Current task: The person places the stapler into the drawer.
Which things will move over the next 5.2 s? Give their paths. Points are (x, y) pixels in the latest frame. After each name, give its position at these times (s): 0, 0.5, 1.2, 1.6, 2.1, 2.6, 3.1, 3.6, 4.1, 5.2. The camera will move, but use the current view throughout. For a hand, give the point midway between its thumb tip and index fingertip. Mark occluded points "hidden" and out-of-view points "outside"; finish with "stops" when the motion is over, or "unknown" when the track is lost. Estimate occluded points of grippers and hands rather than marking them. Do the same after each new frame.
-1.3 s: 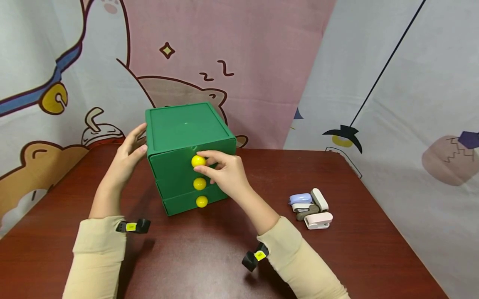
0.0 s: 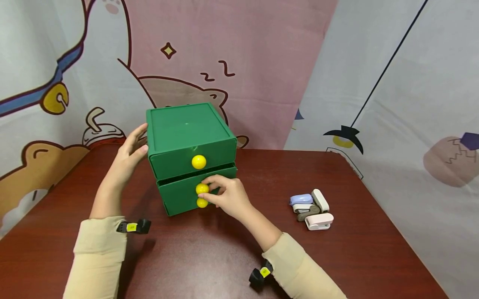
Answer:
green drawer with yellow knob: (198, 189) (204, 205) (207, 216) stops
white and gray stapler: (320, 201) (320, 201) (320, 201) (320, 201) (320, 201) (320, 201) (320, 200) (319, 199) (316, 186) (257, 175)
right hand: (205, 192) (212, 211) (219, 225) (254, 208) (304, 184) (320, 189) (322, 199) (321, 197) (319, 184) (261, 173)

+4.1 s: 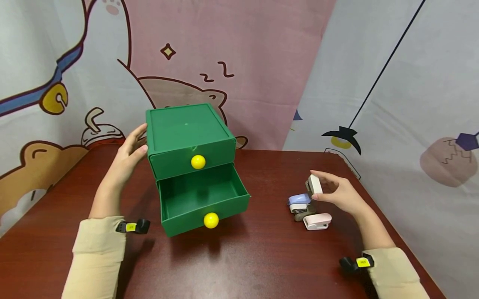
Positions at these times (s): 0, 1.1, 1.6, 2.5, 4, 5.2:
white and gray stapler: (314, 186) (257, 174) (232, 176) (227, 189) stops
right hand: (317, 184) (260, 173) (234, 175) (228, 184) (302, 192) (304, 192)

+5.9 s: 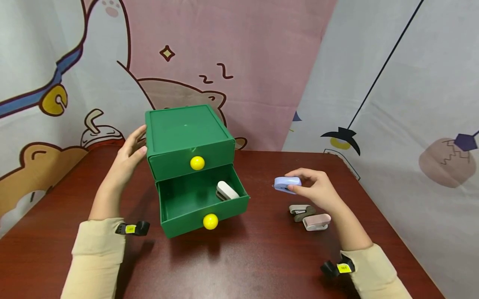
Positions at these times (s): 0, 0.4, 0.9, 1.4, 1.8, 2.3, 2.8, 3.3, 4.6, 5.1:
light blue stapler: (287, 184) (271, 181) (244, 181) (218, 185) (209, 189) (208, 196) (210, 201) stops
right hand: (293, 183) (277, 180) (248, 180) (222, 186) (214, 189) (212, 194) (220, 186) (245, 188) (295, 208) (298, 211)

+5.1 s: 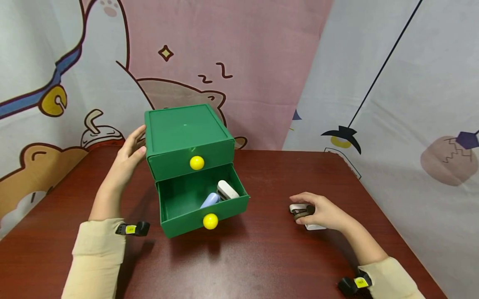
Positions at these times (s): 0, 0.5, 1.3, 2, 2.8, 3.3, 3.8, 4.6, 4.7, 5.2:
white and gray stapler: (302, 211) (302, 211) (299, 206) (288, 194) (250, 185) (217, 190) (192, 193) (187, 199) (187, 199) (181, 209)
right hand: (299, 211) (299, 214) (296, 207) (284, 195) (244, 185) (210, 192) (185, 197) (184, 200) (183, 200) (188, 196)

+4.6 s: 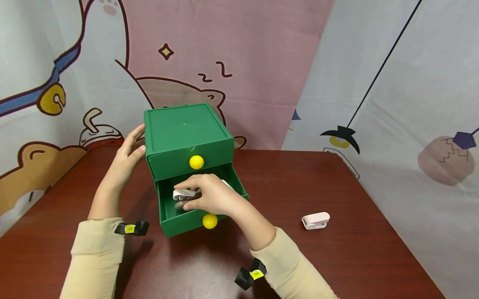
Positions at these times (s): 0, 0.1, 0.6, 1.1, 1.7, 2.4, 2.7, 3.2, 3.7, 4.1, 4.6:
green drawer with yellow knob: (205, 216) (205, 216) (205, 216) (205, 216) (205, 215) (197, 190) (194, 183) stops
green drawer with yellow knob: hidden hidden hidden hidden hidden (195, 202) (195, 202) (195, 202) (196, 200) (196, 203) (204, 220)
white and gray stapler: (187, 198) (187, 198) (181, 208) (181, 208) (181, 208) (181, 208) hidden hidden hidden hidden hidden
right hand: (183, 199) (183, 199) (188, 195) (207, 213) (215, 226) (204, 194) (201, 186) (211, 192) (205, 204) (205, 208) (212, 226)

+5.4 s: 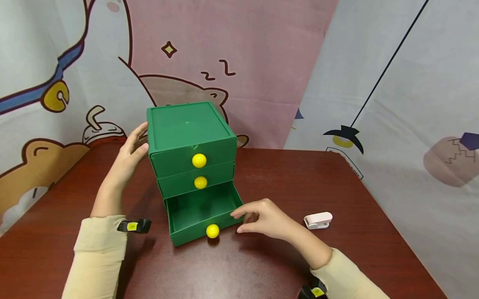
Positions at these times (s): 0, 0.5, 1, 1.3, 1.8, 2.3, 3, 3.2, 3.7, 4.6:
pale pink stapler: (318, 220) (318, 220) (318, 220) (318, 221) (316, 221) (301, 214) (269, 196) (255, 196) (230, 195) (219, 208)
right hand: (240, 225) (286, 209) (312, 212) (317, 219) (316, 221) (302, 213) (269, 195) (256, 195) (229, 195) (219, 206)

